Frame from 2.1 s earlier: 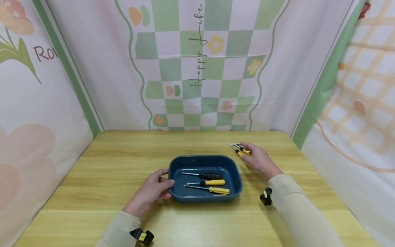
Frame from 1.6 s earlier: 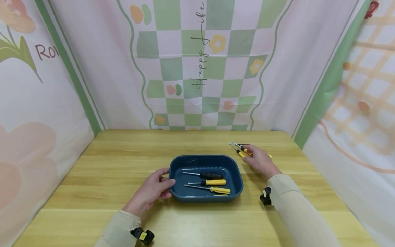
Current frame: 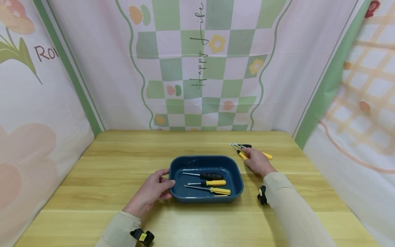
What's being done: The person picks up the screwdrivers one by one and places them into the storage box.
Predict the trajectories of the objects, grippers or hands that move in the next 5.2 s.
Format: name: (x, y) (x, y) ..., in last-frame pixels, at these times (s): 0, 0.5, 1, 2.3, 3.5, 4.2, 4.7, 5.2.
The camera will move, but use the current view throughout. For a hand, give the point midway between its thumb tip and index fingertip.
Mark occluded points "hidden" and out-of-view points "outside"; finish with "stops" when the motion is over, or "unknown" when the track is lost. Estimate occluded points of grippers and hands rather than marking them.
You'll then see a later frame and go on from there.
yellow screwdriver with black collar: (241, 154) (241, 155) (240, 156) (236, 149) (227, 148) (220, 150) (214, 154) (210, 158)
right hand: (251, 155) (251, 157) (250, 158) (247, 150) (238, 149) (231, 151) (224, 155) (220, 159)

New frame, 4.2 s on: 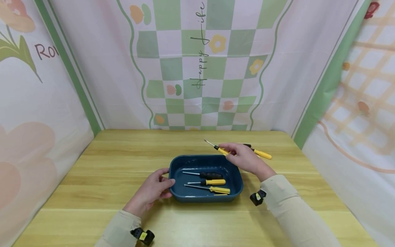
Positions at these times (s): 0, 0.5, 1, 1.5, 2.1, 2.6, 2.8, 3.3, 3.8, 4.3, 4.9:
yellow screwdriver with black collar: (220, 150) (214, 154) (210, 158) (208, 162) (207, 164) (206, 166) (206, 168) stops
right hand: (231, 150) (224, 154) (220, 158) (218, 161) (217, 163) stops

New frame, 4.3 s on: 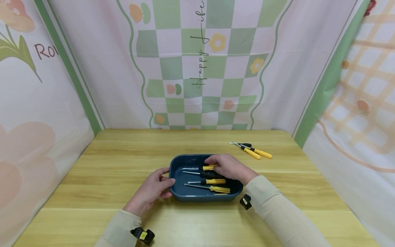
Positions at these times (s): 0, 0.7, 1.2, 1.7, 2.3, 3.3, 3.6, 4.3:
right hand: (217, 165) (217, 165) (217, 164) (217, 164) (220, 157) (233, 146) (237, 144) (245, 143)

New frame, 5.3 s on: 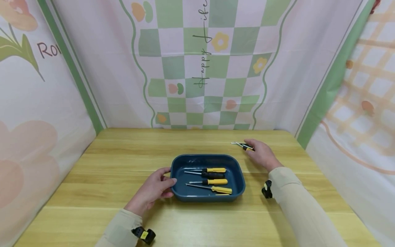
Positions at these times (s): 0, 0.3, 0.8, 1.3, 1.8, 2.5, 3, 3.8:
right hand: (254, 145) (254, 146) (256, 147) (256, 149) (257, 149) (258, 153) (257, 155) (257, 156)

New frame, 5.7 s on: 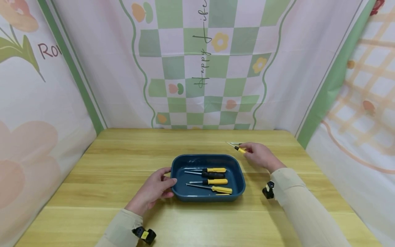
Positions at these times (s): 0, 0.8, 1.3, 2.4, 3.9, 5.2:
yellow screwdriver with black collar: (241, 150) (236, 148) (233, 148) (228, 148) (223, 151) (216, 158)
right hand: (250, 150) (246, 149) (243, 148) (238, 149) (232, 152) (226, 158)

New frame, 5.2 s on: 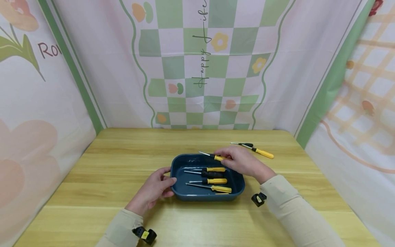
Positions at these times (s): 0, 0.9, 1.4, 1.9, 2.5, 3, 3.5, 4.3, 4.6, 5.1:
yellow screwdriver with black collar: (216, 157) (214, 163) (213, 166) (212, 170) (212, 174) (211, 179) (211, 181) stops
right hand: (226, 157) (224, 163) (223, 166) (223, 170) (221, 173) (221, 177) stops

